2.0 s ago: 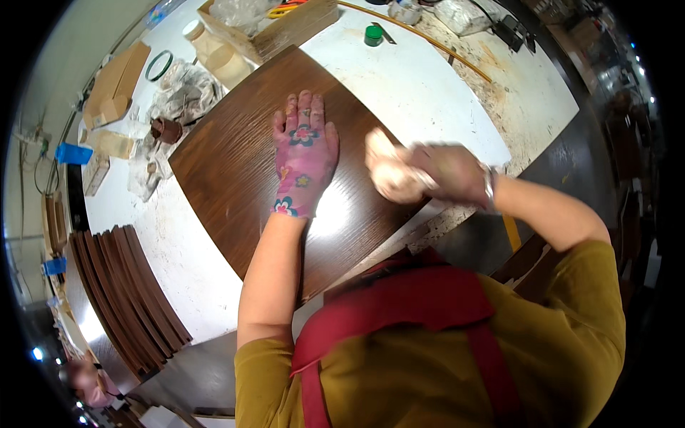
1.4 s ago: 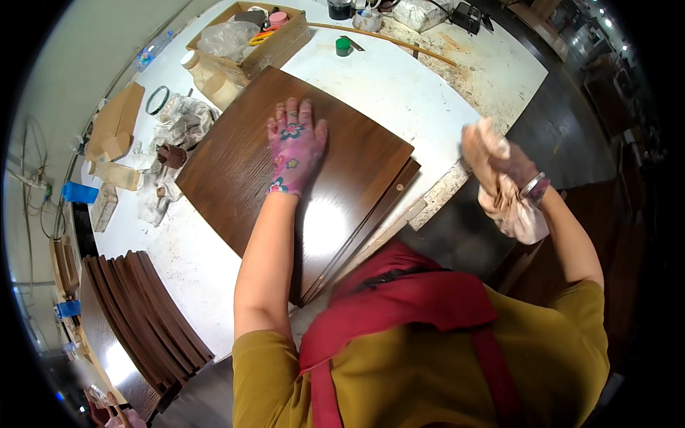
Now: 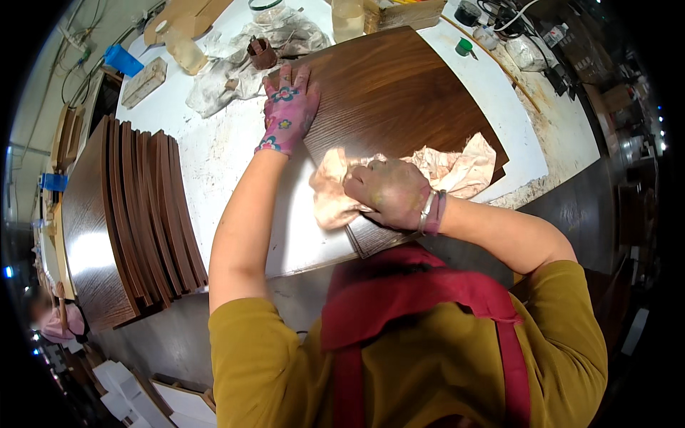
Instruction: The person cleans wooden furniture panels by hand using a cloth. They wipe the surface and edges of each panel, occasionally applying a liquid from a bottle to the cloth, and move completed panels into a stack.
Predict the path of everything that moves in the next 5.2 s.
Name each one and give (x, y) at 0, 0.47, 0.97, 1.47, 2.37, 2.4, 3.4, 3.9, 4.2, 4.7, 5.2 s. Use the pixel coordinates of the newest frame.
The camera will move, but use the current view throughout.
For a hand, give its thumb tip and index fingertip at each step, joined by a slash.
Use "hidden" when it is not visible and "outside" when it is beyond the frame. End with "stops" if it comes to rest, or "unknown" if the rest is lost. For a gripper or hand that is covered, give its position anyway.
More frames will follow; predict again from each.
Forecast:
stained peach cloth: (412, 177) (407, 184) (432, 96) (374, 181) (470, 90) (470, 91) (480, 12) (536, 104) (506, 66) (439, 160) (432, 103)
left hand: (315, 84)/(304, 65) (315, 89)/(308, 69) (315, 90)/(307, 71) (313, 93)/(306, 71) (456, 83)/(444, 63) (450, 81)/(438, 68) outside (443, 108)/(439, 80) (396, 4)/outside (364, 270)/(391, 261) (324, 45)/(319, 2)
right hand: (358, 184)/(358, 178) (368, 173)/(367, 161) (438, 100)/(430, 108) (349, 190)/(340, 174) (495, 57)/(470, 44) (494, 58)/(469, 46) (597, 29)/outside unknown

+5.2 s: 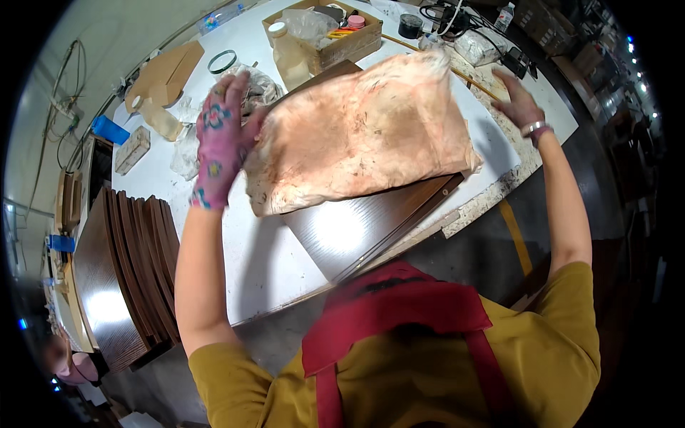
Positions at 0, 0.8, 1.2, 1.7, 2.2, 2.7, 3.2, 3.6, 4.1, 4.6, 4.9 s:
stained peach cloth: (362, 134) (361, 57) (350, 81) (392, 170) (391, 156) (402, 136) (421, 120) (413, 125) (399, 142) (394, 145) (393, 149)
clear plastic bottle with white cap: (289, 57) (289, 57) (289, 57) (289, 57) (289, 57) (289, 57) (297, 58) (318, 67) (306, 108) (314, 77) (320, 97)
left hand: (257, 110)/(243, 74) outside (326, 15)/(353, 11) (367, 117)/(342, 89) (361, 101)/(369, 117) (287, 42)/(246, 32) (294, 50)/(275, 45) (318, 87)/(304, 54) (343, 117)/(351, 102) (354, 84)/(359, 79) (355, 108)/(363, 104)
right hand: (498, 106)/(494, 70) (442, 152)/(432, 100) (388, 141)/(375, 80) (416, 132)/(384, 141) (409, 162)/(394, 120) (427, 140)/(413, 113) (437, 139)/(423, 111) (427, 136)/(421, 104) (413, 139)/(401, 116) (403, 137)/(398, 119) (413, 125)/(393, 122)

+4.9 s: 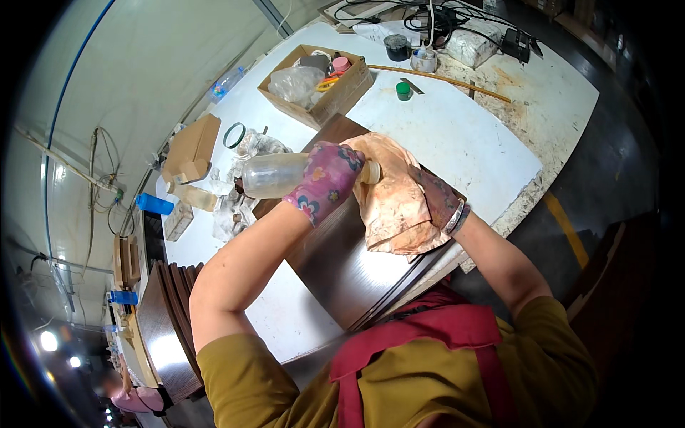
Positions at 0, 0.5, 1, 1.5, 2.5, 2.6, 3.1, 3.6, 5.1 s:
stained peach cloth: (394, 197) (393, 197) (391, 198) (385, 185) (432, 176) (445, 180) (398, 169) (388, 138) (408, 151)
clear plastic bottle with white cap: (303, 174) (302, 179) (294, 168) (300, 135) (281, 132) stops
left hand: (345, 170)/(352, 164) (351, 176)/(360, 169) (338, 165)/(344, 156) (317, 138)/(312, 112) (394, 148)/(408, 146) (420, 173)/(419, 157) (314, 153)/(302, 156) (318, 152)/(306, 156) (304, 156)/(298, 147)
right hand: (409, 168)/(392, 166) (409, 167)/(388, 169) (406, 169)/(384, 173) (406, 156)/(382, 157) (454, 169)/(444, 156) (463, 158)/(437, 155) (403, 179)/(382, 166) (392, 146)/(373, 140) (406, 158)/(397, 157)

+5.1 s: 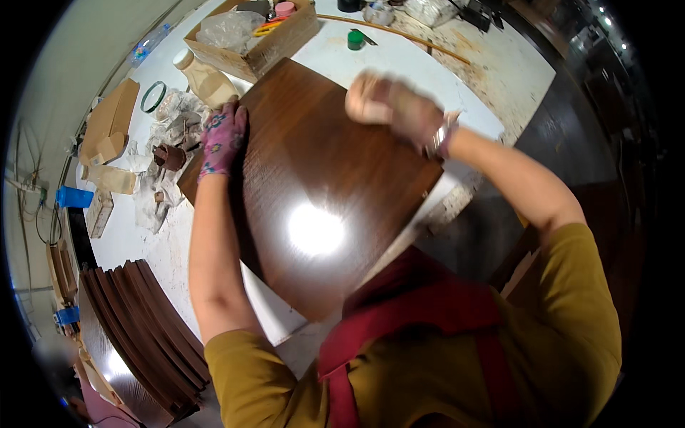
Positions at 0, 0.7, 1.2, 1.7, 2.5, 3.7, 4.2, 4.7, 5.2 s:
stained peach cloth: (375, 102) (375, 197) (313, 290) (301, 291) (249, 211) (279, 289) (270, 159) (267, 176) (383, 71)
left hand: (242, 109)/(234, 99) (262, 202)/(250, 177) (260, 197)/(248, 173) (264, 206)/(252, 182) (362, 276)/(371, 250) (364, 276)/(370, 249) (364, 265)/(366, 245) (367, 267)/(366, 250) (237, 277)/(218, 261)
right hand: (372, 109)/(360, 108) (359, 212)/(360, 199) (311, 312)/(292, 307) (293, 317)/(282, 311) (227, 187)/(215, 182) (254, 305)/(258, 299) (257, 157)/(246, 156) (252, 169)/(234, 167) (391, 45)/(372, 33)

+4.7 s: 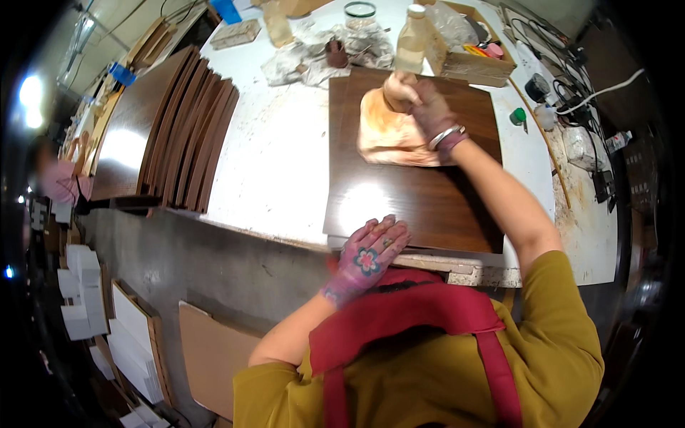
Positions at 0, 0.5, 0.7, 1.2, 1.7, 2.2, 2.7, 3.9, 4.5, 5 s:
stained peach cloth: (394, 128) (517, 145) (515, 171) (525, 174) (525, 174) (525, 174) (525, 174) (516, 167) (512, 171) (474, 229)
dark brown wooden panel: (412, 163) (412, 163) (412, 167) (401, 161) (400, 169) (383, 172) (396, 166) (397, 175) stops
left hand: (394, 250)/(409, 235) (317, 160)/(308, 142) (335, 147)/(319, 142) (348, 160)/(338, 154) (333, 158)/(329, 158) (306, 182)/(292, 154) (328, 148)/(315, 139) (298, 131)/(292, 114) (364, 145)/(366, 114) (452, 109)/(440, 90)
right hand: (394, 113)/(383, 101) (537, 132)/(531, 114) (507, 156)/(518, 137) (476, 148)/(467, 143) (482, 180)/(469, 173) (456, 202)/(476, 187) (477, 149)/(479, 149) (519, 173)/(524, 148) (519, 154)/(528, 139) (479, 200)/(478, 186)

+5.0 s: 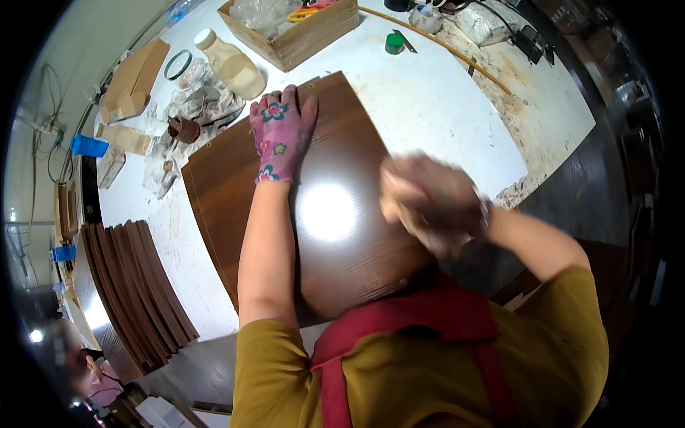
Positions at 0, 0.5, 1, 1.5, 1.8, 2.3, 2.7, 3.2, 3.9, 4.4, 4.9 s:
stained peach cloth: (417, 203) (390, 158) (376, 139) (357, 106) (354, 110) (376, 127) (362, 86) (405, 125) (412, 126) (368, 97) (442, 214)
left hand: (312, 100)/(289, 87) (309, 99)/(289, 87) (308, 98)/(292, 89) (308, 98)/(293, 87) (307, 100)/(292, 91) (308, 99)/(292, 91) (308, 102)/(293, 94) (313, 103)/(299, 93) (309, 100)/(294, 92) (315, 95)/(301, 93) (296, 96)/(287, 96)
right hand: (397, 189)/(388, 171) (360, 114)/(355, 115) (355, 99)/(350, 110) (338, 72)/(343, 76) (335, 72)/(338, 70) (374, 159)/(358, 132) (354, 104)/(343, 88) (383, 125)/(376, 115) (416, 136)/(418, 110) (372, 126)/(368, 91) (459, 223)/(442, 201)

